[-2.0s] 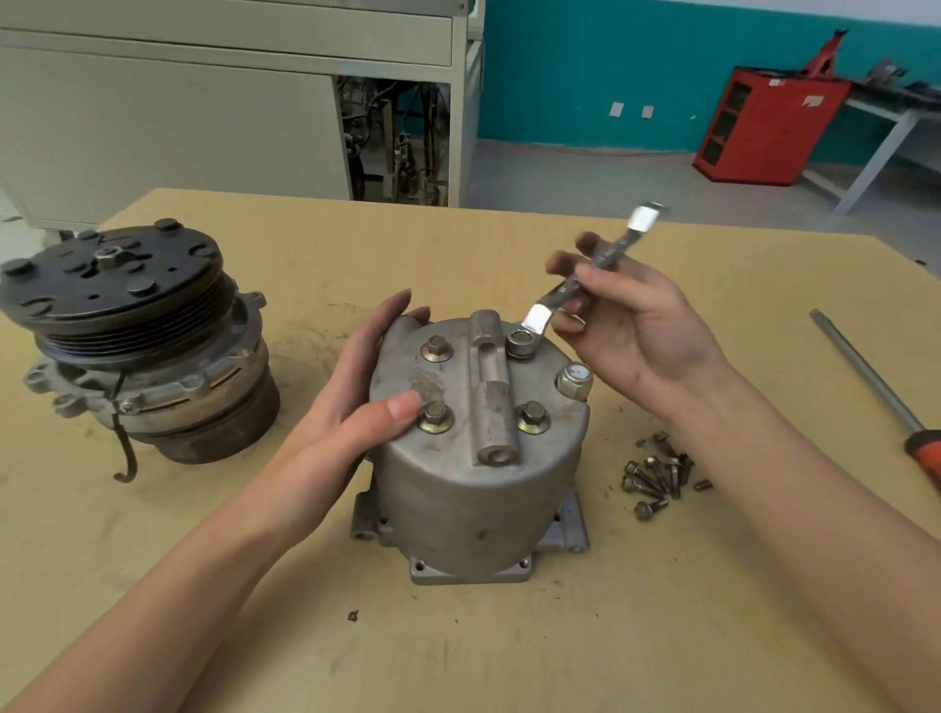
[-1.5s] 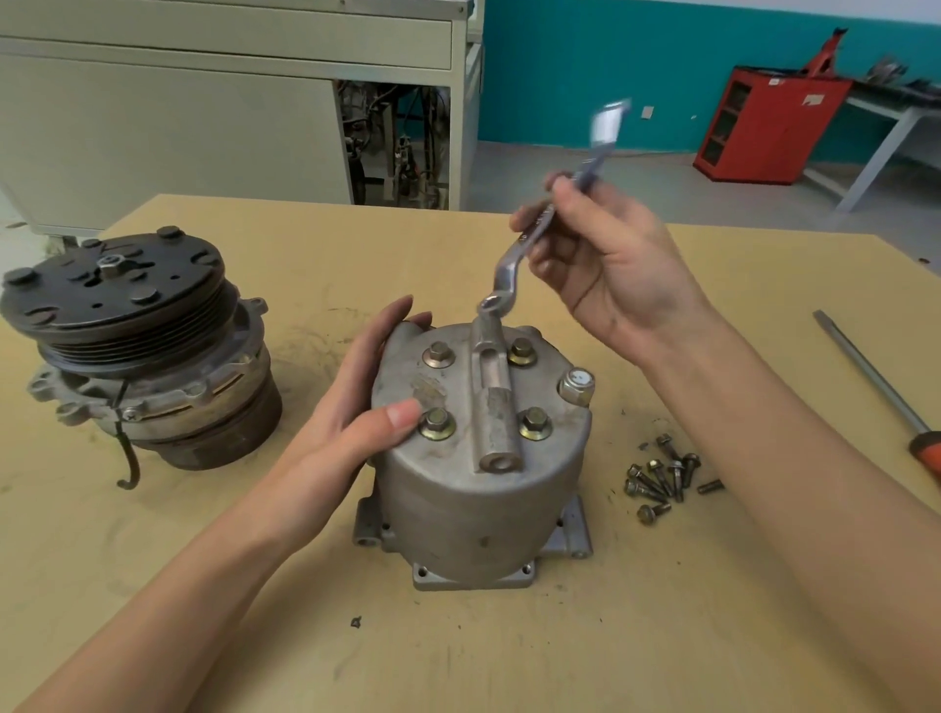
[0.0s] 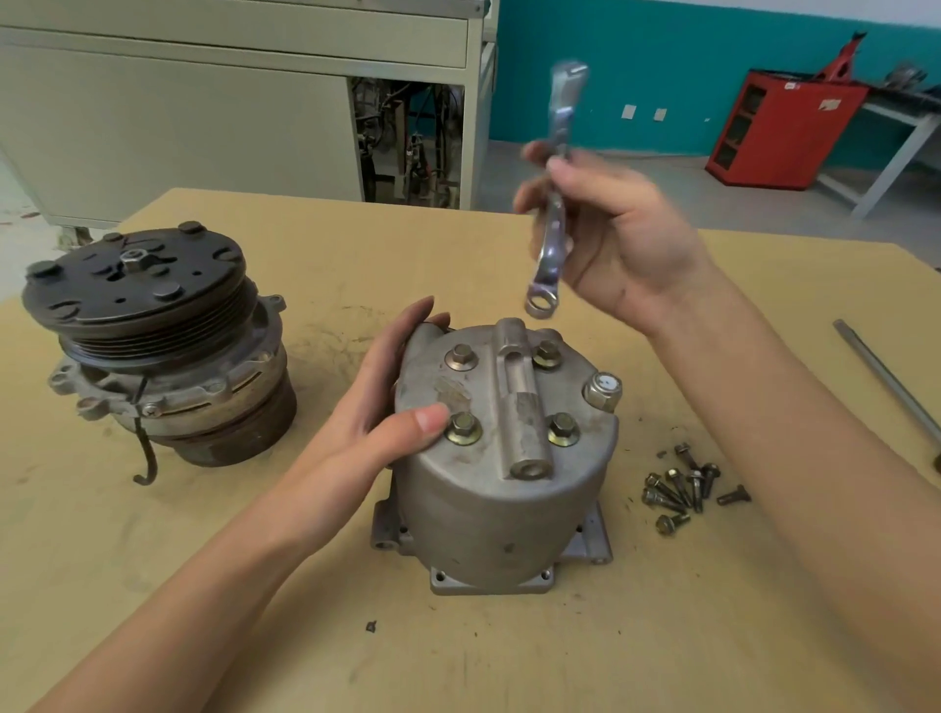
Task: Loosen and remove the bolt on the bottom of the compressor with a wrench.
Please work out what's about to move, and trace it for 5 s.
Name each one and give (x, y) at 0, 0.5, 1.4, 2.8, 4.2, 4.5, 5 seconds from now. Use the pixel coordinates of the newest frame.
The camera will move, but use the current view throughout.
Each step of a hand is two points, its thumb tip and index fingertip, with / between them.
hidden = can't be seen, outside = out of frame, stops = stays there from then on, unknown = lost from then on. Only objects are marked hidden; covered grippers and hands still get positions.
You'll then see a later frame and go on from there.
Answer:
silver offset ring wrench: (556, 188) (727, 476) (536, 210) (512, 260) (661, 301) (514, 270) (771, 247)
left hand: (439, 425)/(438, 299) (438, 424)/(438, 299) (439, 427)/(441, 302) (438, 423)/(442, 299) (442, 426)/(449, 302) (447, 422)/(455, 299) (471, 324)/(491, 306)
right hand: (536, 171)/(522, 158) (607, 402)/(649, 394) (519, 183)/(476, 173) (500, 240)/(467, 233) (645, 292)/(654, 274) (494, 257)/(466, 259) (710, 229)/(714, 241)

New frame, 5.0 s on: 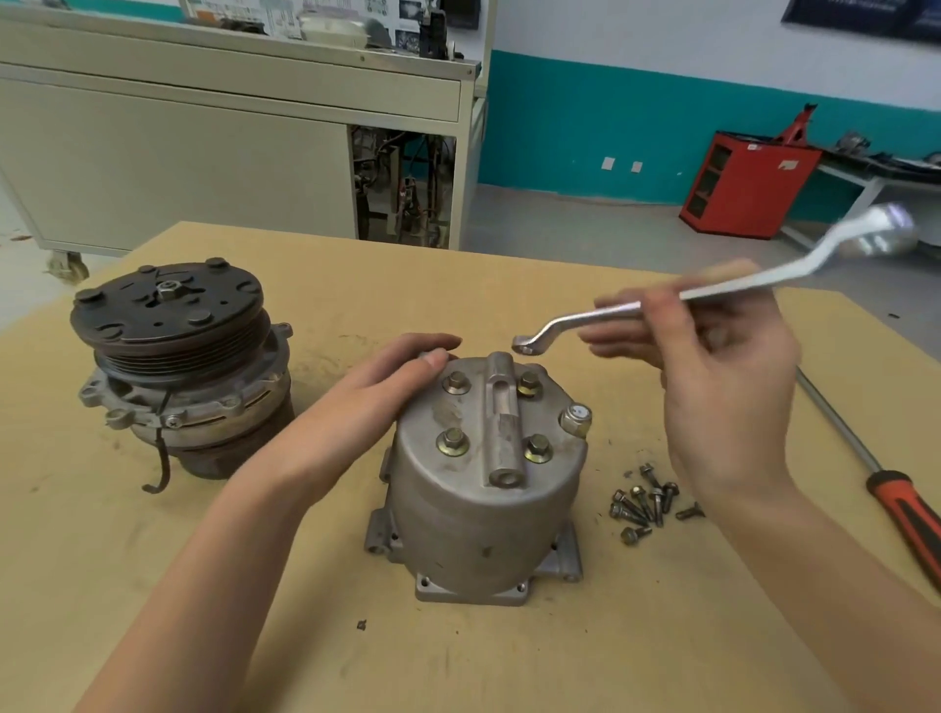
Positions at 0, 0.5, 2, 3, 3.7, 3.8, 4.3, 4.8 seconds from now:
silver offset ring wrench: (691, 295) (646, 499) (629, 336) (624, 323) (691, 451) (679, 453) (701, 373) (679, 353)
brass-colored hex flange bolt: (528, 385) (531, 383) (528, 382) (556, 336) (641, 460) (634, 463) (618, 466) (618, 466)
left hand: (459, 351)/(476, 336) (430, 358)/(463, 338) (431, 357)/(462, 339) (430, 359)/(459, 339) (432, 358)/(464, 342) stops
right hand: (647, 280)/(650, 290) (582, 445)/(585, 428) (573, 324)/(563, 327) (558, 321)/(558, 322) (636, 443)/(650, 455) (629, 445)/(649, 459) (691, 347)/(666, 362) (675, 327)/(678, 339)

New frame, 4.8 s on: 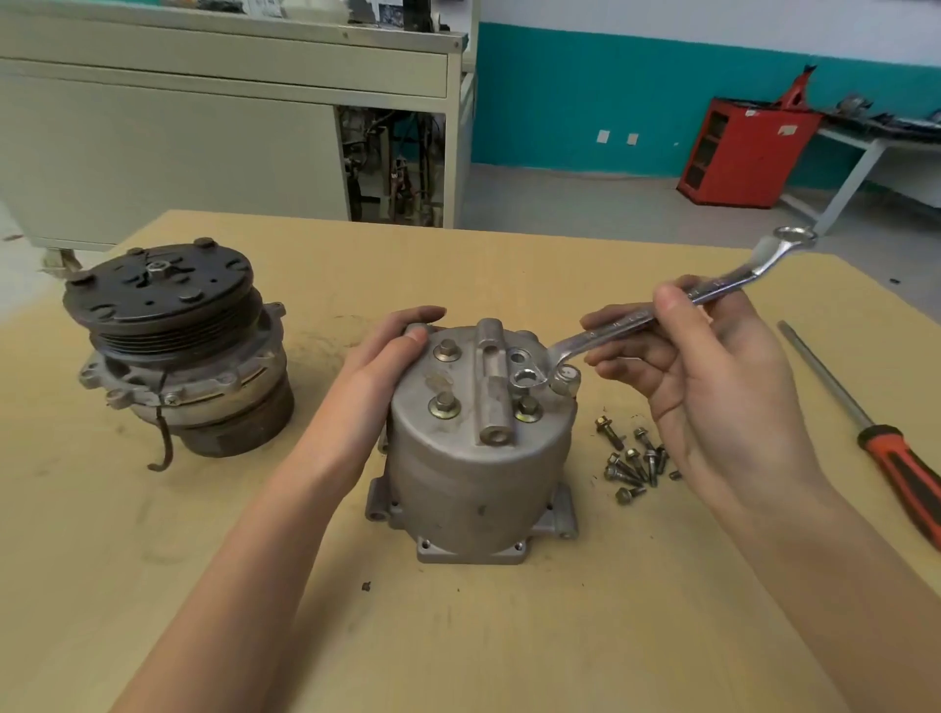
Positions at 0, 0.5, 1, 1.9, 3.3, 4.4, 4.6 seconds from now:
silver offset ring wrench: (665, 309) (692, 458) (655, 541) (543, 321) (671, 536) (527, 300) (556, 284)
right hand: (661, 284)/(663, 295) (661, 424)/(658, 419) (585, 485)/(599, 453) (538, 297)/(510, 293) (595, 496)/(615, 467) (515, 276)/(482, 271) (548, 256)/(526, 256)

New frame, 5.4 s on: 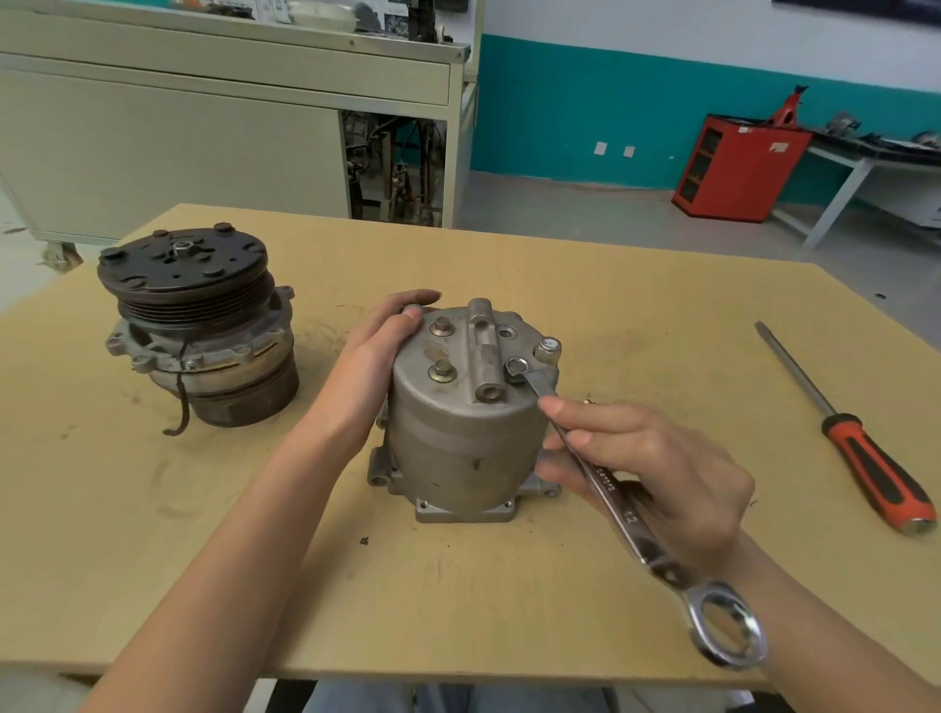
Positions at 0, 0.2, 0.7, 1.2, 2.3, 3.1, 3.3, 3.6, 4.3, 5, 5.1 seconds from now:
silver offset ring wrench: (603, 488) (656, 444) (509, 292) (513, 272) (587, 490) (498, 288) (515, 259) (630, 250) (670, 376) (489, 280) (498, 280)
right hand: (538, 448)/(578, 427) (583, 415)/(599, 414) (496, 273)/(477, 268) (497, 243)/(472, 254) (539, 457)/(563, 428) (484, 263)/(456, 263) (499, 230)/(471, 227) (623, 203)/(634, 221) (635, 356)/(656, 355) (470, 244)/(435, 249) (481, 244)/(448, 248)

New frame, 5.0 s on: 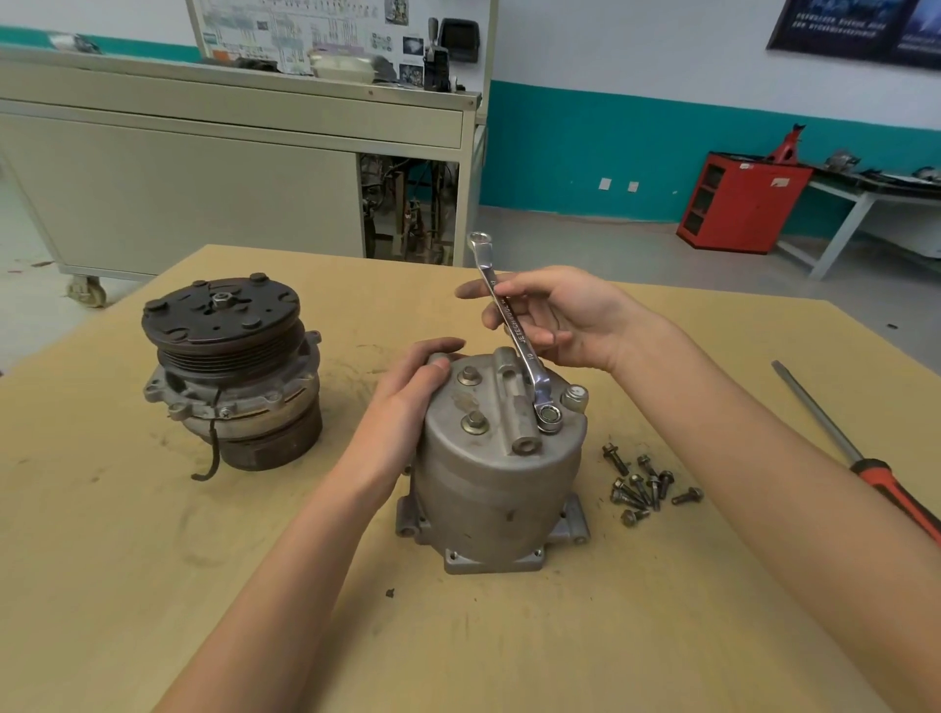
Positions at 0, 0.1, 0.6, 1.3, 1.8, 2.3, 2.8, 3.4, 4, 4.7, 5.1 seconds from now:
silver offset ring wrench: (513, 328) (522, 327) (641, 294) (633, 543) (584, 346) (519, 326) (628, 274) (656, 525) (661, 526) (710, 453) (564, 337)
right hand: (495, 293)/(461, 298) (506, 293)/(474, 297) (658, 255)/(654, 273) (602, 532)/(626, 515) (587, 326)/(569, 306) (488, 280)/(456, 290) (652, 232)/(632, 252) (630, 526)/(635, 494) (630, 543)/(626, 489) (726, 446)/(698, 450) (558, 308)/(541, 312)

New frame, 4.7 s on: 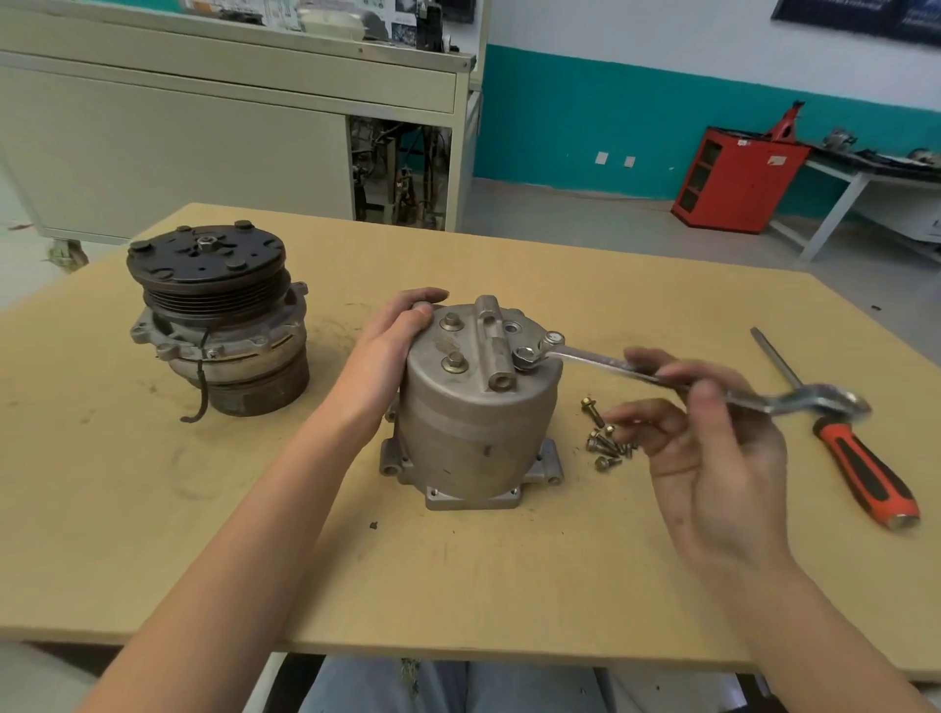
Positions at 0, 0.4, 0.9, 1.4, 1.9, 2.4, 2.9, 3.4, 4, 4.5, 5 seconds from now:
silver offset ring wrench: (669, 382) (545, 290) (482, 282) (570, 220) (652, 363) (624, 428) (633, 332) (490, 288) (674, 332) (609, 451) (536, 291)
right hand: (685, 377)/(658, 379) (540, 261)/(523, 264) (446, 246)/(441, 262) (576, 201)/(551, 198) (615, 333)/(602, 339) (591, 409)/(590, 392) (635, 320)/(623, 308) (469, 255)/(443, 267) (651, 305)/(642, 318) (578, 439)/(596, 419) (531, 268)/(515, 265)

